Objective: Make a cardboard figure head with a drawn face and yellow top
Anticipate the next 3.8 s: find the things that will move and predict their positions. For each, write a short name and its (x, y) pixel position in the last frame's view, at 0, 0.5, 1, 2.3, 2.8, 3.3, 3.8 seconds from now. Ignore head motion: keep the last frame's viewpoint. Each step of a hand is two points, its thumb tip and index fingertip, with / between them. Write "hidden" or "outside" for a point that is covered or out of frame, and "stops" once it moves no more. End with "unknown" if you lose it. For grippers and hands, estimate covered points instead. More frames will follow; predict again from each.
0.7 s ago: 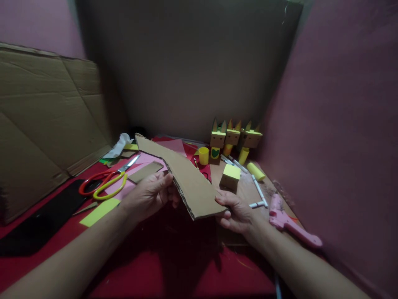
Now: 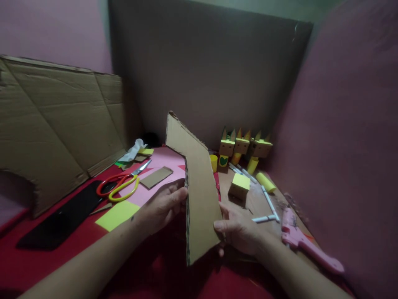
small L-shaped cardboard piece: (199, 187) (195, 185) (191, 188) (195, 202) (202, 192) (113, 134) (111, 153)
left hand: (193, 191)/(202, 187) (188, 201)/(201, 189) (190, 192)/(193, 188) (195, 204)/(196, 188) (191, 200)/(194, 187) (113, 142)/(110, 128) (112, 149)/(110, 140)
right hand: (213, 231)/(201, 207) (215, 228)/(205, 200) (215, 226)/(206, 202) (217, 224)/(203, 215) (214, 212)/(207, 214) (208, 225)/(204, 221) (207, 227)/(204, 224)

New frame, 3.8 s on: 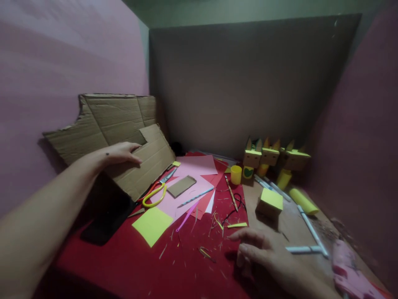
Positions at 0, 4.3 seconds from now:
large creased cardboard sheet: (107, 125) (173, 176)
left hand: (147, 158)/(145, 150) (124, 189)/(117, 192)
right hand: (236, 248)/(231, 242) (204, 237)/(207, 231)

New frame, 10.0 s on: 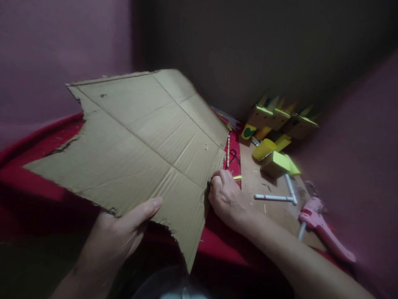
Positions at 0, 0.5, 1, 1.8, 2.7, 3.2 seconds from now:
large creased cardboard sheet: (149, 145) (151, 146) (157, 146) (156, 149) (156, 145) (156, 144)
right hand: (215, 185)/(209, 192) (213, 183)/(213, 184) (217, 178)/(210, 186) unknown

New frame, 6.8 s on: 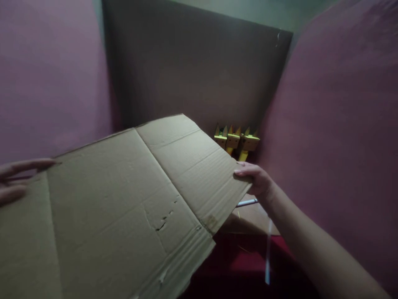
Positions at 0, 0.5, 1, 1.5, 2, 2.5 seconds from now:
large creased cardboard sheet: (127, 203) (151, 133) (174, 146) (162, 135) (166, 135) (163, 137)
right hand: (238, 174)/(232, 168) (206, 180)/(210, 171) (216, 181)/(216, 171) (214, 180)/(212, 177) (208, 188)/(207, 185) (201, 197)/(201, 188)

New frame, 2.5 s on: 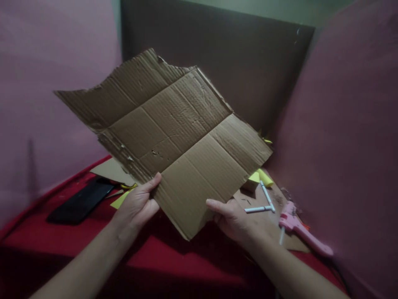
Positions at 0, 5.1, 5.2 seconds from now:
large creased cardboard sheet: (171, 137) (191, 165) (191, 165)
red and yellow scissors: (126, 189) (148, 227) (148, 227)
left hand: (164, 177)/(169, 169) (168, 225)/(149, 256) (168, 225)/(150, 256)
right hand: (208, 201)/(207, 191) (219, 192)/(222, 183) (219, 192)/(222, 182)

